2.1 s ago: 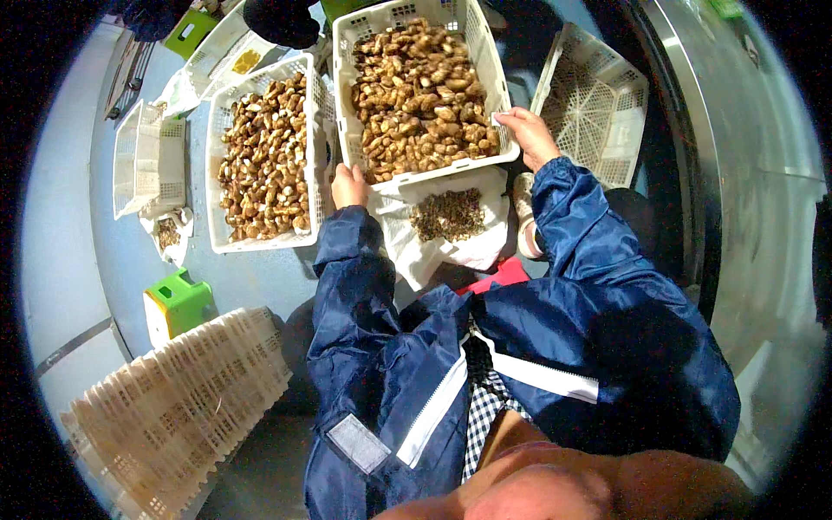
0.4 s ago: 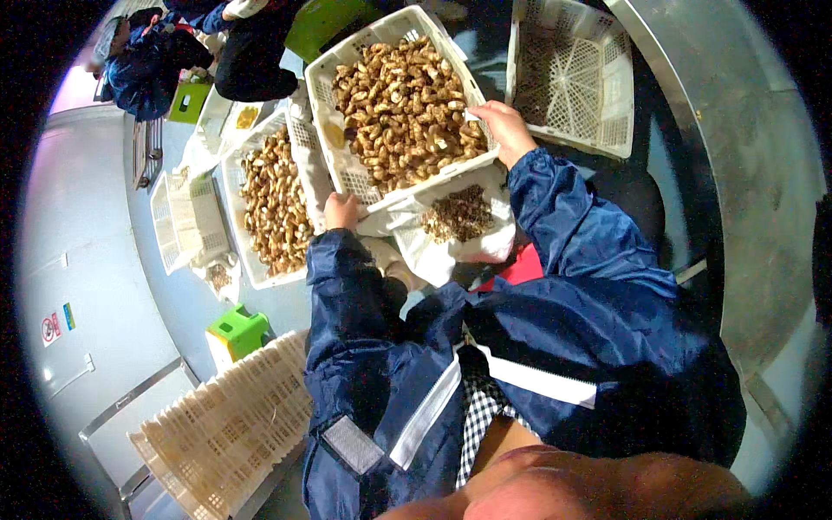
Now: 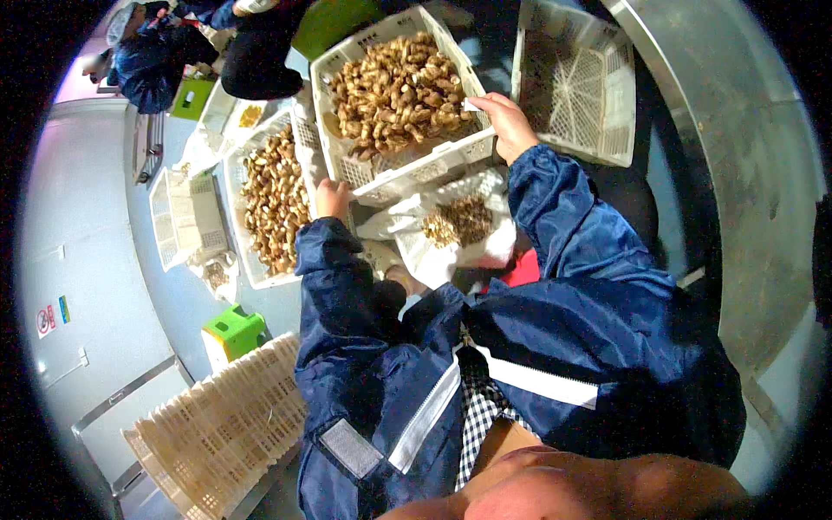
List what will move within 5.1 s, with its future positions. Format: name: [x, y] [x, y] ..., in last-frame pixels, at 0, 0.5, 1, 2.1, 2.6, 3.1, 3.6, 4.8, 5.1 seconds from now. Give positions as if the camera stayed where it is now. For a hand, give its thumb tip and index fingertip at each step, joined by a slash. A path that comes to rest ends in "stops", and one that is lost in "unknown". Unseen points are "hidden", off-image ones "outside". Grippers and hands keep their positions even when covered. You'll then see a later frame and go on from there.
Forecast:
white plastic crate of brown mushrooms: [398, 101] [398, 105] [393, 122] [398, 143] stops
small brown mushroom: hidden hidden hidden [396, 200] [426, 239] [434, 244] [435, 249] [432, 239] [436, 239]
small scraping blade: [468, 105] [472, 119] [462, 121] [407, 190] hidden hidden hidden hidden hidden
left hand: [343, 172]/[333, 176] [352, 192]/[341, 194] [362, 202]/[350, 205] [398, 206]/[395, 196] [428, 245]/[421, 225] [436, 250]/[429, 232] [440, 257]/[434, 240] [434, 246]/[432, 218] [446, 243]/[444, 217]
right hand: [474, 87]/[474, 91] [469, 108]/[468, 114] [474, 120]/[482, 129] [413, 194]/[417, 192] [447, 246]/[450, 234] [446, 245]/[444, 234] [450, 247]/[450, 236] stops

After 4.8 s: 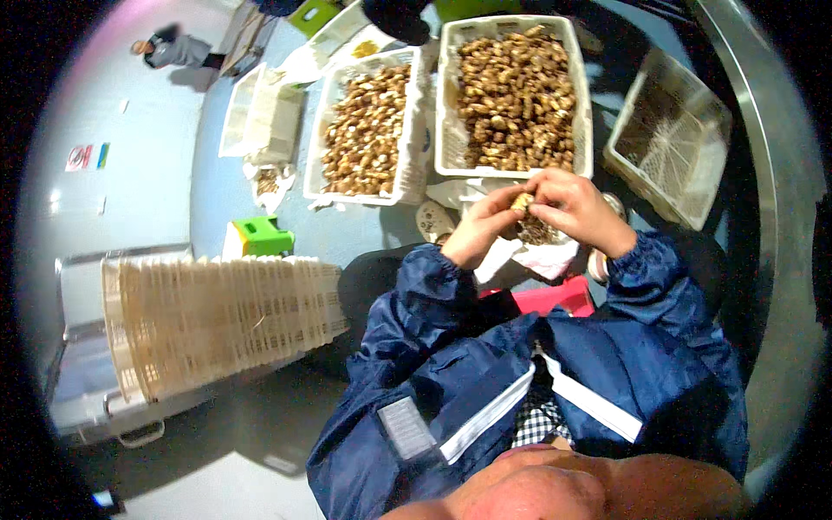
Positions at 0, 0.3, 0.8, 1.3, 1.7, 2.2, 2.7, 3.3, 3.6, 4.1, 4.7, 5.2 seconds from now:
small brown mushroom: [523, 203] [527, 204] [519, 206] [521, 205] [505, 207] [528, 203] [526, 200] stops
left hand: [521, 212]/[527, 189] [533, 214]/[539, 192] [521, 215]/[529, 193] [519, 217]/[522, 193] [524, 219]/[528, 194] [532, 215]/[536, 190] [529, 214]/[532, 185] [529, 207]/[518, 165] [528, 208]/[531, 182] [522, 208]/[520, 177] [519, 206]/[515, 167] [516, 206]/[527, 174]
right hand: [537, 207]/[546, 204] [540, 208]/[546, 203] [538, 211]/[543, 207] [538, 205]/[542, 202] [536, 211]/[539, 205] [545, 201]/[548, 199] [544, 194]/[549, 193] [540, 196]/[550, 195] [547, 187]/[547, 185] [542, 197]/[545, 192] [542, 196]/[543, 194] [542, 199]/[546, 200]

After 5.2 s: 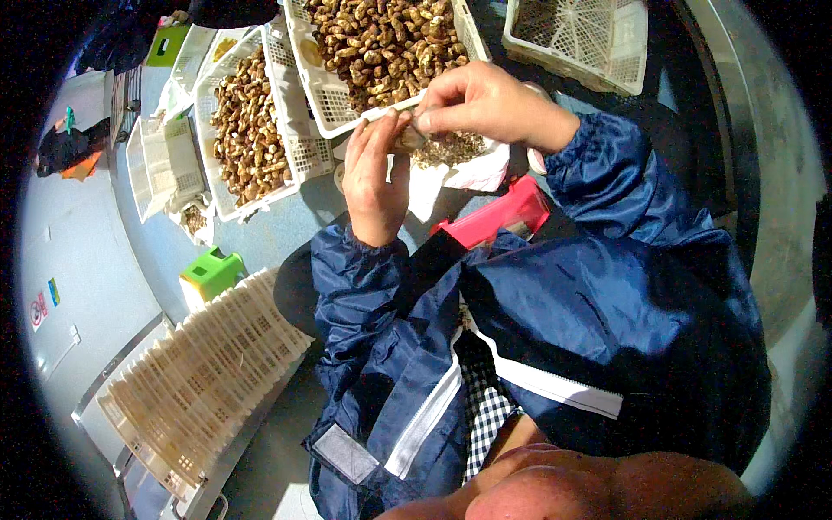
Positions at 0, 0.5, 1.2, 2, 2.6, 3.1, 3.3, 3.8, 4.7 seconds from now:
small brown mushroom: [407, 133] [400, 144] [405, 154] hidden hidden hidden hidden hidden hidden
small brown mushroom: hidden hidden hidden [366, 66] [391, 91] [398, 117] [393, 123] [395, 123] [403, 120]
left hand: [400, 149]/[393, 111] [407, 156]/[382, 108] [408, 160]/[385, 106] [380, 61]/[357, 69] [362, 81]/[378, 83] [394, 130]/[399, 112] [396, 134]/[397, 113] [397, 138]/[386, 113] [405, 140]/[392, 116]
right hand: [423, 130]/[430, 128] [419, 147]/[439, 144] [420, 147]/[423, 148] [448, 137]/[458, 132] [461, 100]/[470, 96] [422, 121]/[431, 111] [420, 114]/[426, 106] [418, 116]/[426, 109] [421, 113]/[427, 102]

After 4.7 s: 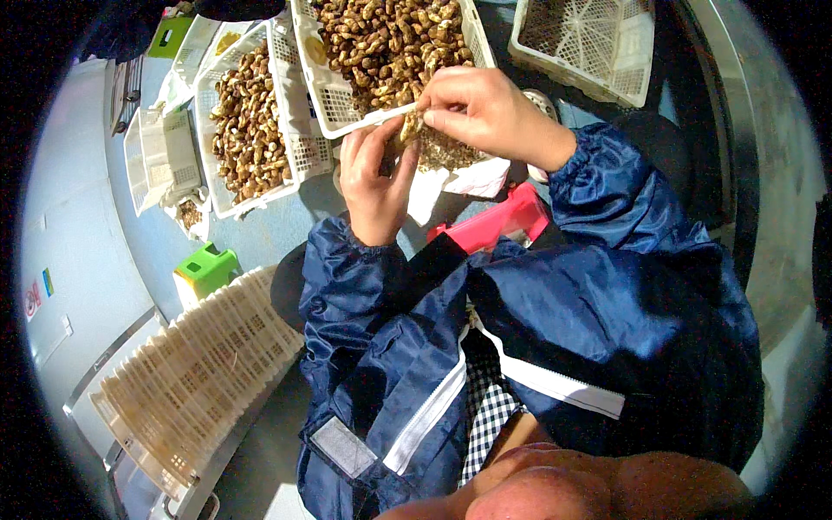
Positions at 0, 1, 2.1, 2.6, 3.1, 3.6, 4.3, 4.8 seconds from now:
small brown mushroom: [411, 126] [411, 135] [413, 139] [415, 135] [414, 138] [420, 135] [328, 141] hidden
left hand: [412, 146]/[400, 121] [427, 151]/[413, 125] [428, 155]/[414, 125] [424, 151]/[410, 124] [423, 151]/[411, 126] [422, 149]/[413, 123] [333, 148]/[339, 136] [360, 78]/[348, 75]
right hand: [430, 120]/[437, 109] [432, 128]/[438, 118] [434, 145]/[440, 135] [431, 137]/[433, 125] [429, 134]/[429, 125] [426, 139]/[429, 127] [430, 141]/[436, 139] [440, 145]/[452, 139]

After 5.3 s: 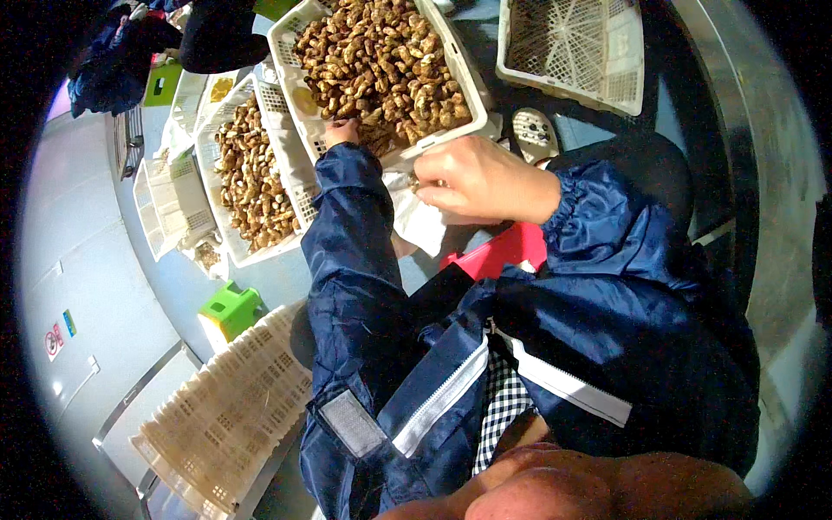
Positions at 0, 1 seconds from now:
left hand: [361, 116]/[350, 117] [384, 110]/[384, 106]
right hand: [431, 192]/[441, 182] [433, 162]/[441, 151]

